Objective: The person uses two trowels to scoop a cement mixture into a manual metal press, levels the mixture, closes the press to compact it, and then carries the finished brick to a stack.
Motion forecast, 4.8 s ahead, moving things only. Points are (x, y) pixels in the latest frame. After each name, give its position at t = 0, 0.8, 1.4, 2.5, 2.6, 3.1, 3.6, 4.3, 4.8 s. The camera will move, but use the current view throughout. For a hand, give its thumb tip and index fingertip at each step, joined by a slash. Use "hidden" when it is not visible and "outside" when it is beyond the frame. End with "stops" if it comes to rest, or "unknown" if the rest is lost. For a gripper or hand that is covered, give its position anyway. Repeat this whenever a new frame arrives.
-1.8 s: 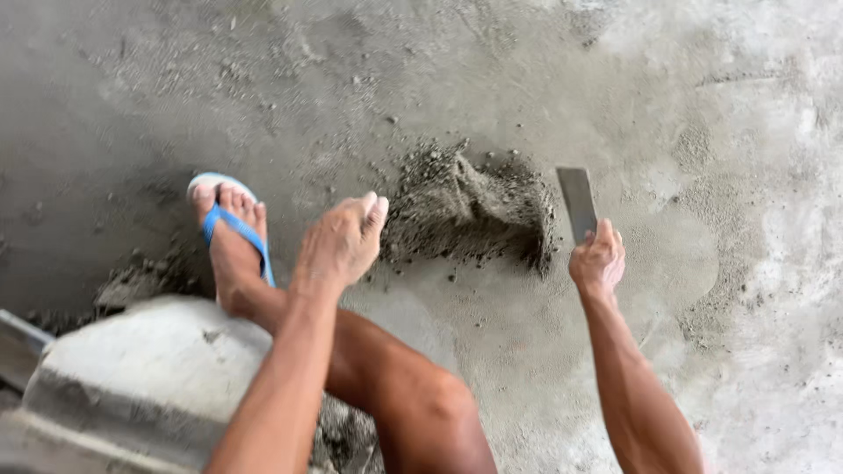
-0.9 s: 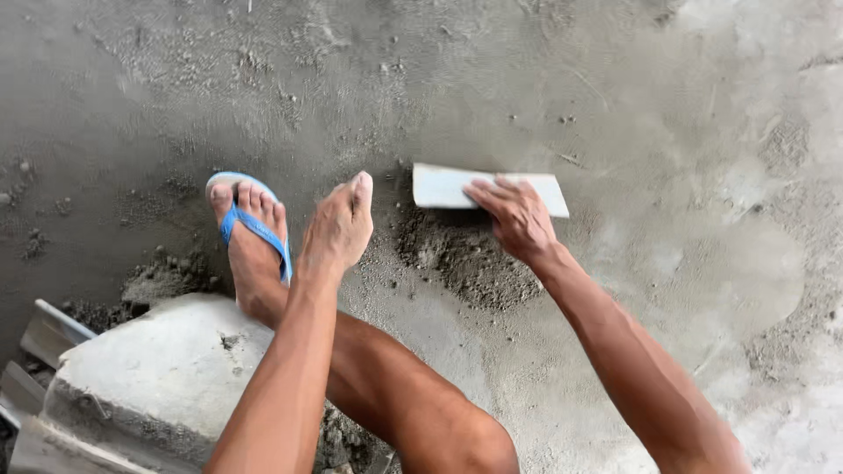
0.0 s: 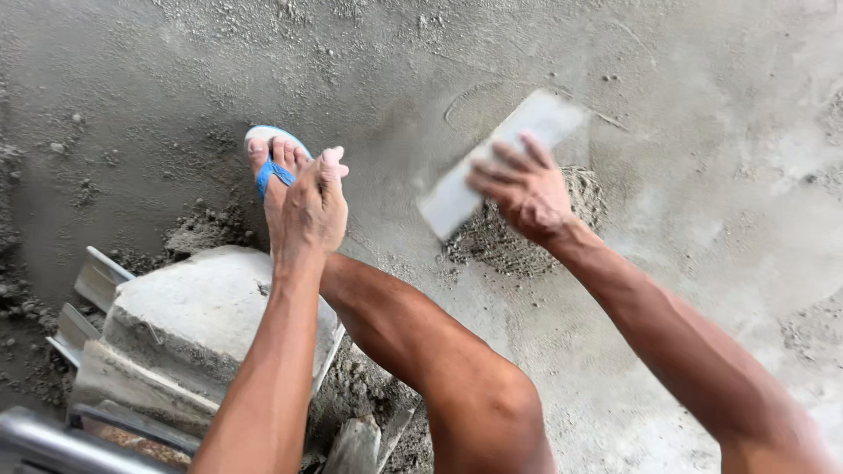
flat steel trowel: (501, 165) (461, 214) (517, 214) (410, 212) (401, 217) (402, 173) (382, 207) (404, 129) (398, 183)
left hand: (335, 163)/(346, 156) (333, 157)/(348, 184) (528, 118)/(502, 145) (313, 216)/(308, 186) (311, 218)/(301, 185) (167, 235)/(165, 198) (290, 214)/(279, 182) (288, 212)/(278, 180) (265, 218)/(263, 183)
right hand: (490, 202)/(466, 184) (463, 242)/(467, 239) (508, 222)/(513, 223) (406, 244)/(420, 228) (395, 254)/(404, 245) (445, 191)/(455, 179) (391, 213)/(414, 167) (432, 140)/(443, 140) (401, 199)/(426, 198)

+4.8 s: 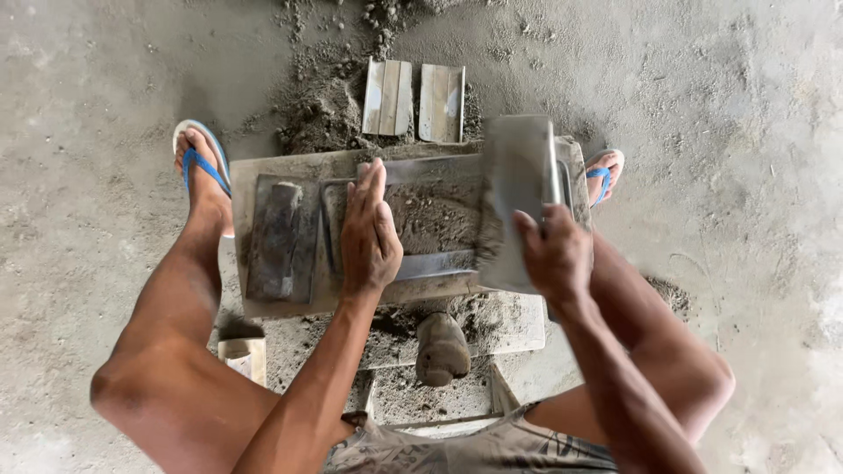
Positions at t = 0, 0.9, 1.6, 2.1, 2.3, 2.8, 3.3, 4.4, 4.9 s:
flat steel trowel: (516, 204) (496, 228) (531, 186) (526, 231) (423, 233) (609, 206) (800, 351) (714, 322) (714, 322)
metal press lid with grip: (283, 238) (283, 238) (283, 238) (283, 238) (283, 238) (283, 238) hidden (290, 217) (324, 221)
left hand: (382, 214)/(385, 175) (406, 214)/(402, 176) (411, 215)/(407, 176) (414, 218)/(401, 183) (413, 219)/(399, 181) (495, 141)/(532, 138) (842, 317)/(792, 311) (310, 226)/(263, 235) (339, 225)/(295, 211)
right hand: (518, 224)/(541, 227) (511, 245)/(547, 210) (554, 195)/(550, 178) (538, 260)/(536, 246) (431, 270)/(439, 261) (609, 247)/(613, 240) (756, 382)/(792, 368) (428, 243)/(418, 224) (600, 244)/(597, 245)

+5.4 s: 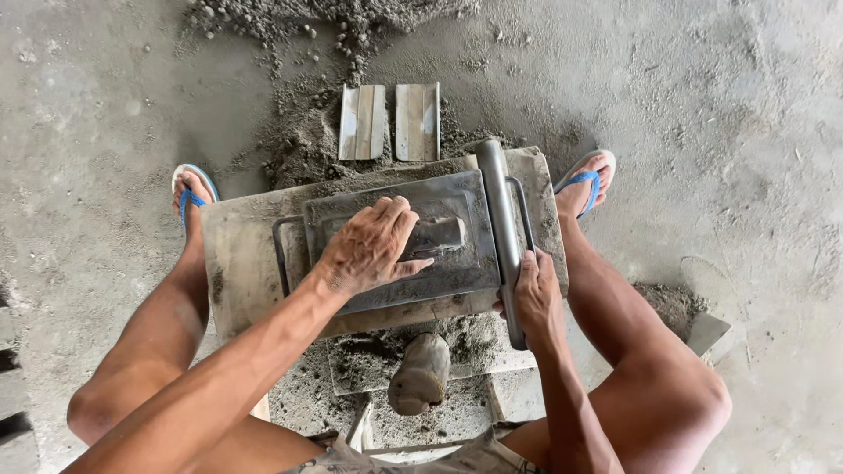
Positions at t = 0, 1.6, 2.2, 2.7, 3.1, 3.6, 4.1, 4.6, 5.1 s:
metal press lid with grip: (411, 244) (385, 253) stops
steel pipe: (506, 244) (410, 283) (424, 245) (440, 310) (457, 306) (442, 260) (422, 305) (463, 308) (547, 247)
left hand: (428, 272)/(407, 233) (361, 282)/(348, 231) (380, 309)/(351, 236) (378, 311)/(354, 238) (379, 311)/(352, 237) (371, 303)/(344, 232) (365, 304)/(341, 235) (372, 300)/(347, 231) (286, 222)/(291, 238)
right hand: (532, 261)/(524, 260) (385, 260)/(386, 288) (394, 267)/(401, 299) (410, 288)/(417, 313) (430, 286)/(440, 313) (406, 260)/(419, 290) (400, 287)/(404, 308) (449, 281)/(444, 315) (541, 229)/(542, 222)

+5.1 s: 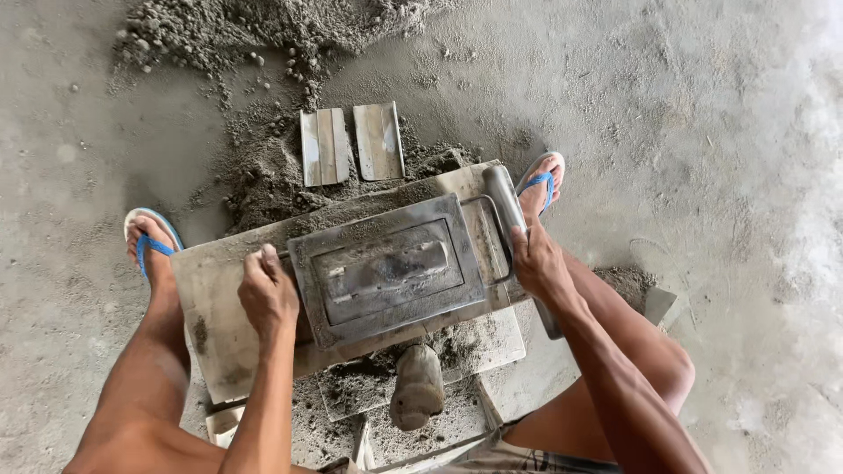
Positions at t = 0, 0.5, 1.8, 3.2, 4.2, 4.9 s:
metal brick mold with handles: (386, 270) (381, 269) (436, 429) (417, 361) stops
metal press lid with grip: (387, 270) (382, 267) (440, 435) (452, 423) (225, 310) (234, 308)
steel pipe: (523, 250) (506, 246) stops
fresh cement brick: hidden hidden hidden hidden (376, 455) (428, 406)
left hand: (271, 258)/(276, 272) (270, 251)/(273, 261) (318, 412)/(325, 432) (472, 473)/(454, 423) (245, 331)/(218, 333) (330, 378)/(362, 381)
right hand: (519, 237)/(517, 229) (510, 232)/(500, 237) (551, 357)/(536, 376) outside/(526, 438) (317, 312)/(293, 286) (488, 361)/(476, 364)

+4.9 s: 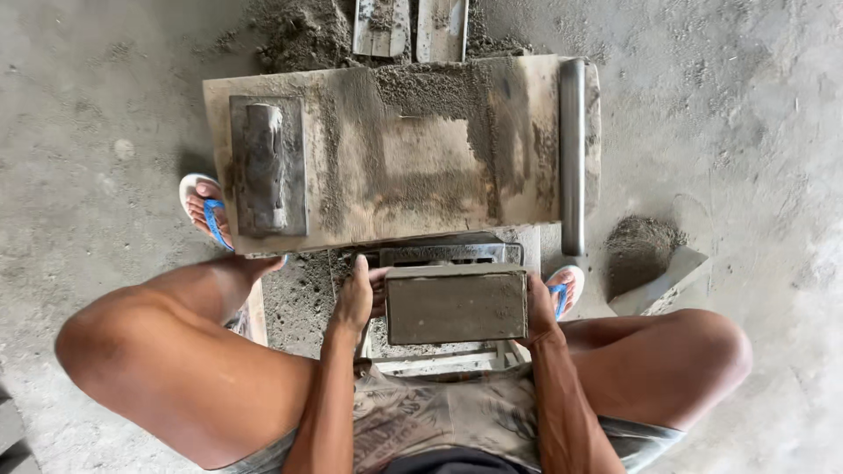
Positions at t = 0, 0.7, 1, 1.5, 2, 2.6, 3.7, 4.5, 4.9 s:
fresh cement brick: (456, 305) hidden hidden hidden hidden outside outside hidden hidden

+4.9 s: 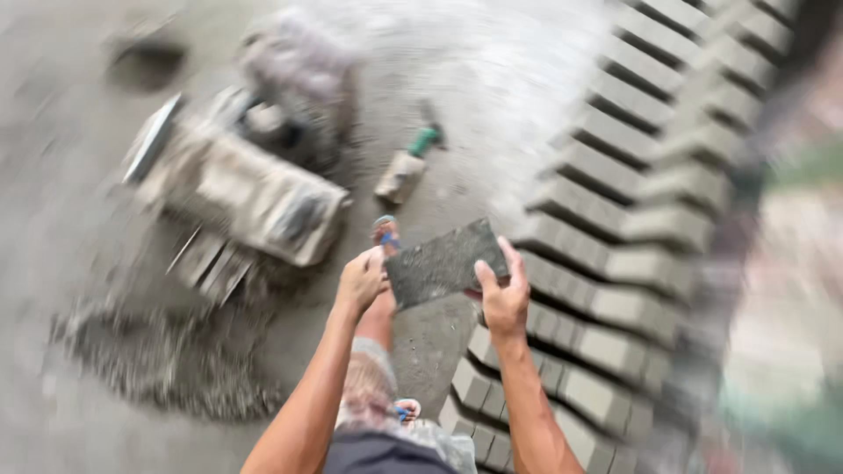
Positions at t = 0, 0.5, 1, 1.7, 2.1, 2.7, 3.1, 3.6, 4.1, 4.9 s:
metal brick mold with handles: hidden (132, 60) (132, 60) (132, 60) (132, 60) (242, 125) (257, 137) (224, 177) (262, 169) (262, 169)
dark rectangular base plate: (445, 265) (321, 165) (310, 133) (291, 133) (246, 202) (246, 202) (246, 202) hidden hidden hidden
small lipped scraper plate: (198, 257) (198, 257) (198, 257) (198, 257) (198, 257) (198, 257) (198, 257) (198, 257) (198, 257) (99, 272)
small lipped scraper plate: (228, 274) (228, 274) (228, 274) (228, 274) (228, 274) (228, 274) (228, 274) (228, 274) (228, 274) (98, 238)
left hand: (383, 267)/(386, 256) (262, 202)/(283, 208) (267, 145)/(272, 158) (270, 128)/(267, 163) (272, 159)/(277, 164) (320, 166)/(340, 176) (326, 165)/(338, 167) (268, 212)/(277, 204) (229, 287)/(240, 295) (162, 257)/(162, 258)
right hand: (483, 273)/(503, 251) (283, 125)/(280, 100) (295, 86)/(293, 76) (247, 87)/(230, 86) (207, 112)/(205, 113) (243, 105)/(234, 117) (228, 105)/(230, 105) (144, 145)/(162, 146) (153, 250)/(151, 248) (135, 203)/(134, 200)

